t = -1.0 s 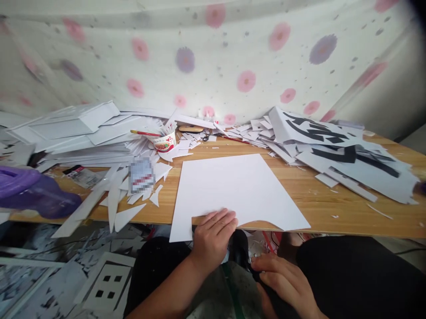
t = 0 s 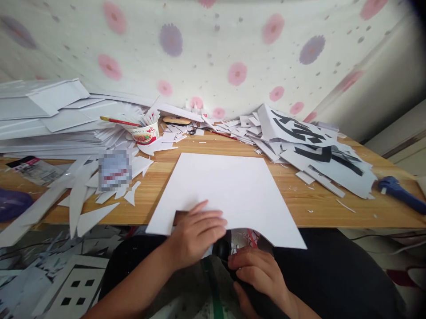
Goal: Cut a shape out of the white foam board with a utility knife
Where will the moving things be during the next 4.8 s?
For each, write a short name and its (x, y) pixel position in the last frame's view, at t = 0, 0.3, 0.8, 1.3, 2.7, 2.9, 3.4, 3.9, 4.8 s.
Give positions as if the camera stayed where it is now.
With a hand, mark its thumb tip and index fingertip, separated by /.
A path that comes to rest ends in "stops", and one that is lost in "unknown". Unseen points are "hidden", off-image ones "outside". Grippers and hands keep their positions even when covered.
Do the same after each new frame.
white foam board sheet: (225, 193) (215, 184) (215, 183) (214, 179) stops
black utility knife: (252, 292) (271, 300) (273, 192) (247, 182) (249, 199) (253, 201) (260, 207) (265, 212) (274, 226)
left hand: (216, 232)/(225, 235) (195, 217)/(204, 209) (210, 227)/(209, 204) (200, 213)/(209, 203) stops
right hand: (240, 281)/(236, 285) (242, 290)/(239, 281) (249, 196)/(244, 187) (227, 191)/(225, 184) (229, 202)/(225, 197) (232, 203)/(228, 199) (239, 208)/(234, 203) (244, 212)/(239, 206) (249, 220)/(245, 213)

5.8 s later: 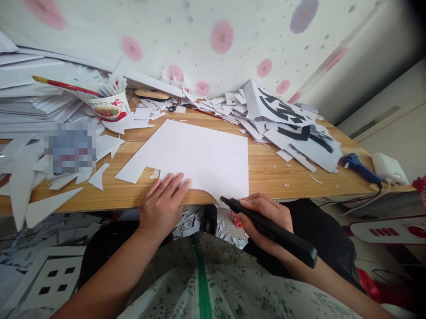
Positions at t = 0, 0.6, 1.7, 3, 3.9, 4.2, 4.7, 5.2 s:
white foam board sheet: (194, 159) (196, 159) (204, 165) (204, 167) (197, 163) stops
black utility knife: (270, 229) (279, 251) (265, 215) hidden (242, 189) (241, 196) (241, 196) (242, 201)
left hand: (177, 198)/(190, 182) (176, 198)/(190, 182) (225, 210)/(223, 213) (195, 214)/(197, 205) (190, 203)/(199, 196) stops
right hand: (242, 218)/(238, 208) (247, 231)/(244, 221) (247, 209)/(248, 216) unknown

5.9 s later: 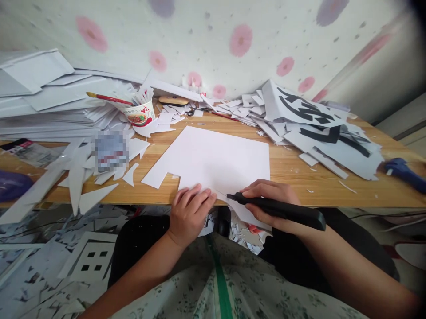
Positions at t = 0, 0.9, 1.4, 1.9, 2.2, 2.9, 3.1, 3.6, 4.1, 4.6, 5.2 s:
white foam board sheet: (216, 165) (216, 166) (222, 169) (224, 171) (223, 176) (223, 176) (223, 176) (224, 176) (228, 163) (210, 155) (208, 156)
black utility knife: (278, 209) (302, 253) (376, 244) (289, 221) (286, 228) (289, 227) (289, 227) (291, 226) (338, 206) (311, 180) (297, 176)
left hand: (208, 201)/(217, 196) (209, 201)/(217, 196) (226, 226)/(224, 230) (247, 221)/(244, 227) (243, 233)/(241, 241) (229, 209)/(226, 218) (230, 209)/(226, 217) (232, 209)/(231, 214) (210, 206)/(215, 191) (211, 217)/(218, 213) (171, 196)/(169, 187)
right hand: (251, 208)/(244, 200) (264, 237)/(260, 231) (318, 225)/(319, 224) (270, 213)/(271, 223) (266, 220)/(266, 224) (267, 220)/(268, 225) (268, 221)/(270, 227) (269, 219)/(272, 224) (314, 192)/(306, 186) (287, 175)/(282, 172) (274, 176)/(274, 177)

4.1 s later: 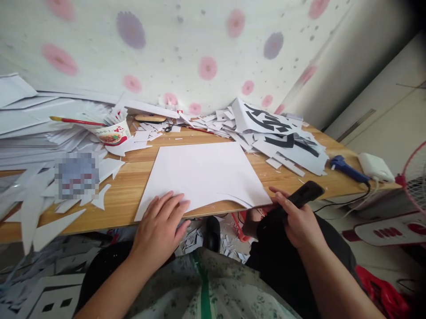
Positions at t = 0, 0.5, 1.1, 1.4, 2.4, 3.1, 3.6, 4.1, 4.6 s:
white foam board sheet: (202, 175) (185, 170) (183, 171) (182, 176) stops
black utility knife: (293, 202) (271, 183) (261, 181) (286, 164) (230, 204) (232, 216) (297, 200) (234, 199) (230, 197)
left hand: (187, 221)/(191, 205) (187, 232)/(194, 226) (146, 217)/(144, 207) (151, 234)/(154, 221) (195, 212)/(199, 201) (195, 213)/(200, 201) (194, 215)/(200, 204) (184, 215)/(193, 200) (181, 217)/(192, 203)
right hand: (273, 193)/(270, 189) (252, 181)/(251, 178) (242, 183)/(244, 183) (271, 156)/(258, 166) (211, 196)/(207, 193) (213, 206)/(207, 200) (260, 191)/(257, 187) (239, 197)/(230, 190) (237, 198)/(234, 195)

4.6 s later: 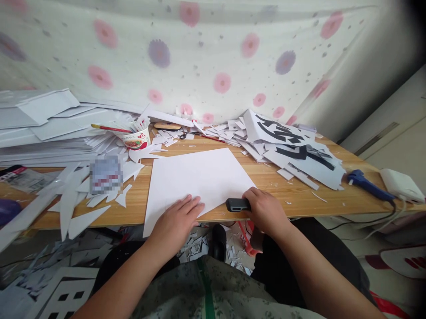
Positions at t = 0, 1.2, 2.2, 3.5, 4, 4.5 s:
white foam board sheet: (195, 180) (197, 180) (189, 187) (188, 174) (171, 168) (195, 170)
black utility knife: (241, 205) (275, 199) (274, 193) (322, 213) (296, 248) (278, 268)
curved white foam offcut: hidden (246, 200) (340, 202) stops
left hand: (194, 220)/(204, 207) (190, 220)/(208, 209) (185, 231)/(198, 218) (189, 224)/(192, 206) (173, 221)/(179, 207) (193, 224)/(198, 217)
right hand: (248, 207)/(245, 203) (271, 203)/(266, 204) (261, 192)/(258, 186) (307, 209)/(290, 202) (301, 269)/(274, 223) (271, 292)/(248, 254)

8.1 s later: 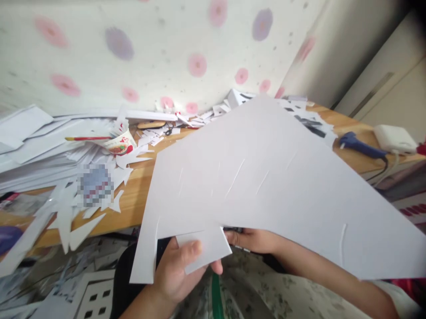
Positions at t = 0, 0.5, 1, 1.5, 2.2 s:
white foam board sheet: (253, 179) (256, 176) (239, 171) (212, 168) (183, 176)
black utility knife: (236, 231) (238, 230) (235, 231) (231, 217) (275, 235)
left hand: (205, 237)/(218, 248) (204, 242)/(219, 253) (192, 239)/(207, 245) (193, 229)/(206, 220) (195, 220)/(200, 216)
right hand: (223, 233)/(211, 234) (225, 244)/(216, 244) (223, 246)/(223, 248) (220, 223)/(222, 228) (259, 252)/(256, 244)

